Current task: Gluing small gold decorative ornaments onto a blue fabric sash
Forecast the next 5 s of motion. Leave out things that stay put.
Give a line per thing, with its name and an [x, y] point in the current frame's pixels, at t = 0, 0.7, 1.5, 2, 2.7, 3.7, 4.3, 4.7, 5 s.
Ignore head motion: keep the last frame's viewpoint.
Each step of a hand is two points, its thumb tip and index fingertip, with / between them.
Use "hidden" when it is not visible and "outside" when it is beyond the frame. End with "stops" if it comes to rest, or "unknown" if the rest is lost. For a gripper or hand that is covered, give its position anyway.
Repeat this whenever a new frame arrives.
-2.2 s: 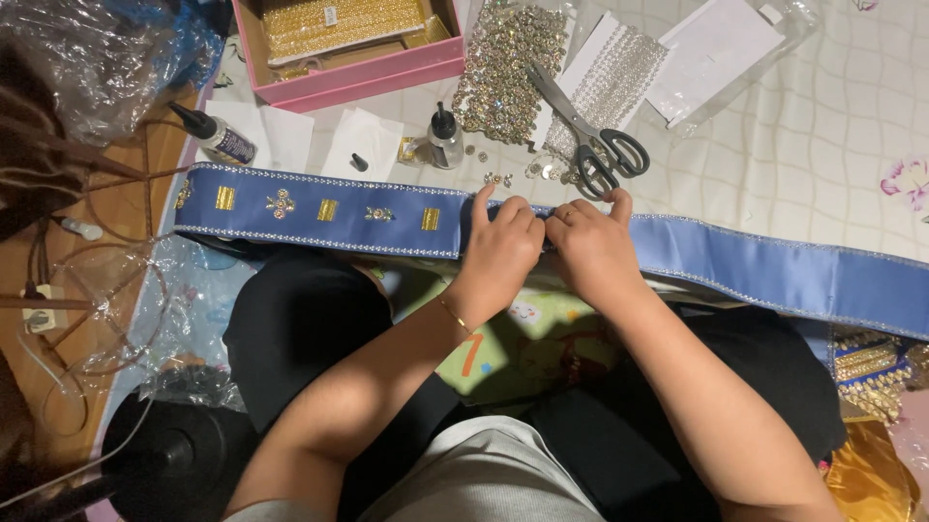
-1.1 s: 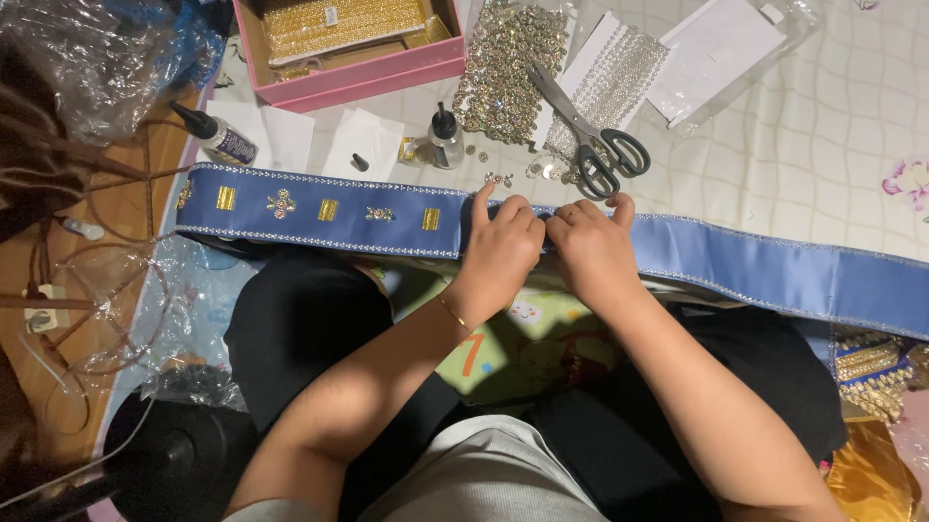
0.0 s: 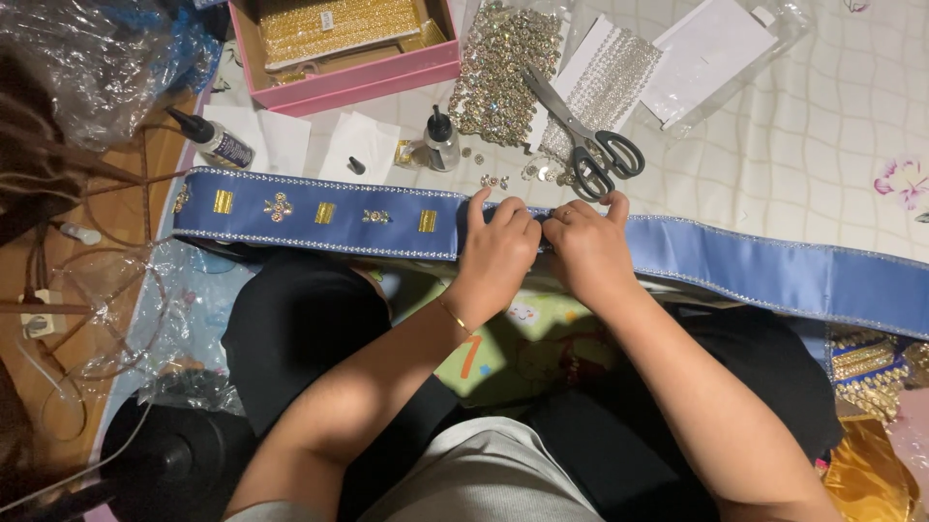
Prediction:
left hand: [526, 223]/[529, 234] [522, 222]/[529, 226] [529, 225]/[530, 232] [523, 268]/[525, 231] [524, 296]/[520, 256] [526, 304]/[535, 264] [526, 285]/[542, 263] [532, 253]/[541, 247] [537, 259]/[538, 246]
right hand: [563, 238]/[554, 240] [566, 237]/[554, 238] [563, 243]/[554, 238] [554, 273]/[551, 236] [540, 256]/[541, 229] [536, 255]/[538, 228] [537, 255]/[538, 231] [547, 256]/[541, 234] [538, 270]/[542, 240]

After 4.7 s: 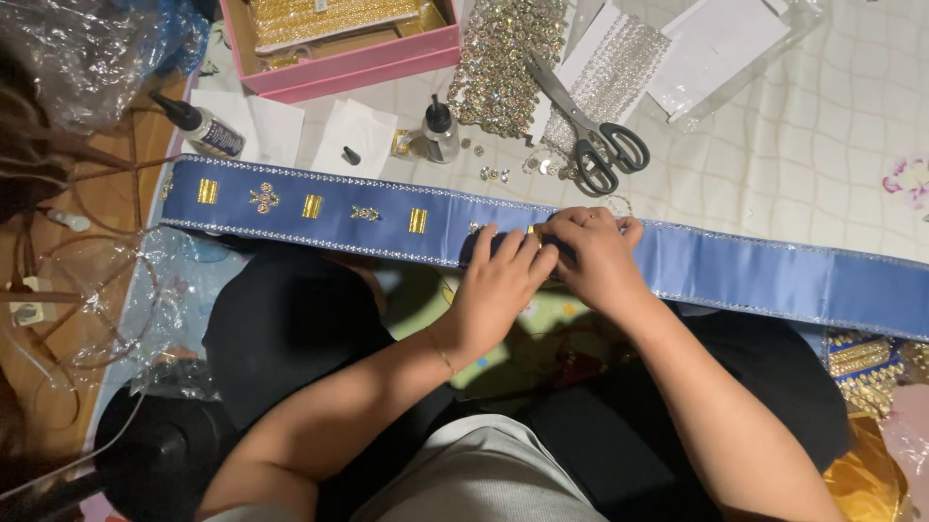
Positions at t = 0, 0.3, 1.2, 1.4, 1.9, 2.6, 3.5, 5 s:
left hand: [532, 255]/[542, 249] [537, 261]/[539, 248] [529, 230]/[540, 234] [530, 225]/[537, 233] [528, 224]/[533, 230] [531, 220]/[531, 224] [524, 235]/[523, 240] [515, 228]/[521, 243]

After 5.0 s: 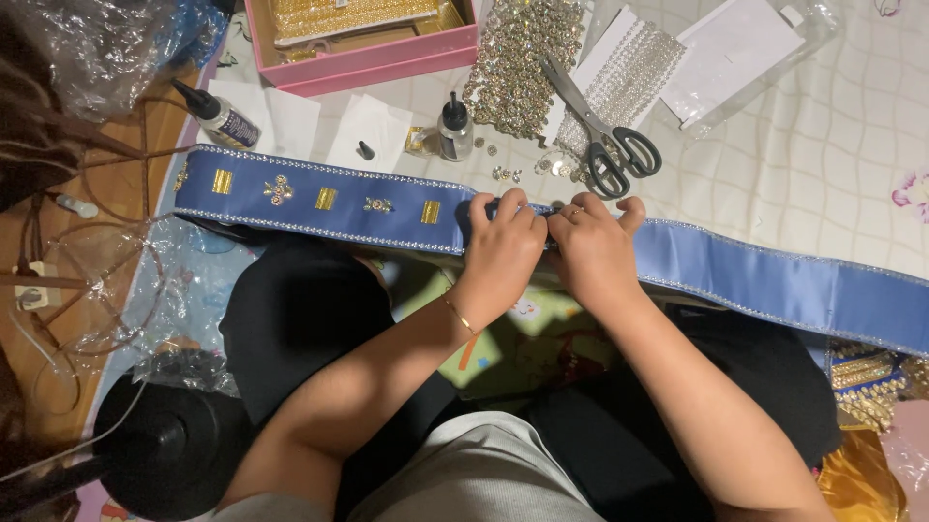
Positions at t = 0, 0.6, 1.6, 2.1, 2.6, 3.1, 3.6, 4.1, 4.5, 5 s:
left hand: [526, 224]/[532, 239] [523, 222]/[533, 237] [523, 249]/[534, 240] [521, 271]/[535, 246] [518, 264]/[532, 240] [527, 315]/[547, 284] [529, 271]/[525, 271] [513, 260]/[525, 273] stops
right hand: [558, 244]/[558, 234] [556, 251]/[559, 232] [557, 256]/[551, 238] [564, 267]/[547, 234] [549, 250]/[544, 224] [542, 248]/[541, 224] stops

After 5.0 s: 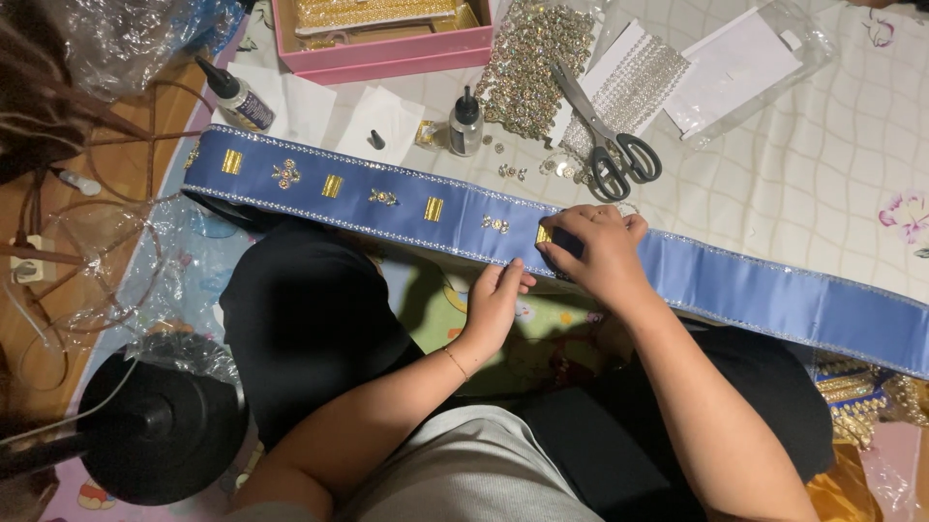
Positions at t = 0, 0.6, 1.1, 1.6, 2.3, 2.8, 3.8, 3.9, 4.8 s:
blue satin sash: [544, 236] [543, 235] [550, 237] [554, 248] [552, 255] [543, 256] [542, 254] [541, 254] [557, 253]
left hand: [517, 262]/[526, 274] [517, 260]/[527, 275] [554, 283]/[544, 296] [541, 280]/[541, 246] [523, 303]/[546, 257] [482, 283]/[483, 249] [482, 304]/[486, 241] [481, 292]/[491, 236] [516, 169]/[518, 177]
right hand: [543, 249]/[544, 225] [555, 234]/[555, 221] [606, 227]/[600, 221] [584, 246]/[570, 235] [573, 257]/[558, 243] [535, 240]/[528, 229] [530, 244]/[509, 229] [531, 245]/[508, 226] [563, 217]/[565, 214]

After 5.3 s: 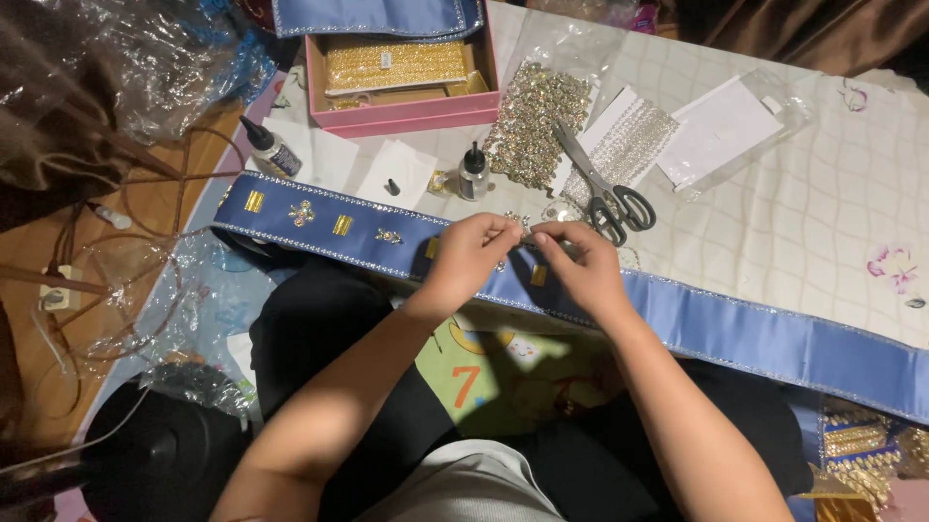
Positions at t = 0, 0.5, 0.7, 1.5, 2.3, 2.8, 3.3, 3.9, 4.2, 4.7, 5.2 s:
clear glue bottle with yellow label and black nozzle: [473, 173] [473, 173] [473, 173] [506, 177] [608, 196] [615, 210] [612, 210] [609, 212] [605, 213] [600, 215] [596, 216]
small round rhinestone ornament: [525, 232] [515, 236] [509, 239] hidden [537, 241] [560, 261] stops
left hand: [519, 233]/[517, 231] [500, 230]/[507, 239] [504, 237]/[509, 238] [438, 194]/[441, 181] [541, 252]/[536, 233] [558, 270]/[557, 253] stops
right hand: [536, 242]/[534, 234] [528, 245]/[531, 238] [515, 243]/[513, 237] [524, 161]/[497, 181] [616, 201]/[616, 176] [602, 230]/[621, 192] [599, 227]/[615, 196] [596, 231]/[619, 198] [593, 234]/[619, 197] [586, 236]/[611, 197] [581, 240]/[609, 199]

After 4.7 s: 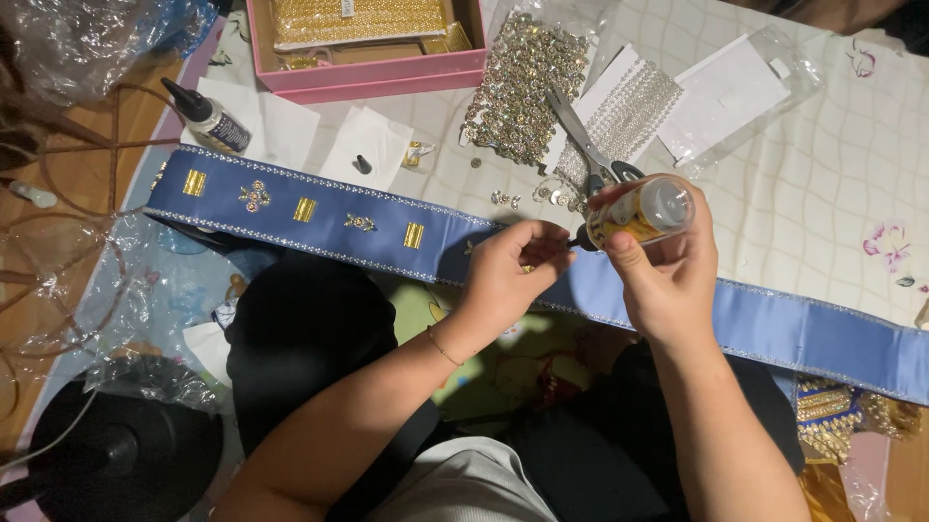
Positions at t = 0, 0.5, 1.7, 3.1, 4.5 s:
clear glue bottle with yellow label and black nozzle: [634, 213] [631, 214] [639, 214] [640, 215] [671, 194]
right hand: [609, 231]/[637, 184] [602, 236]/[635, 186] [609, 233]/[644, 184] [607, 232]/[644, 183] [695, 191]/[690, 168]

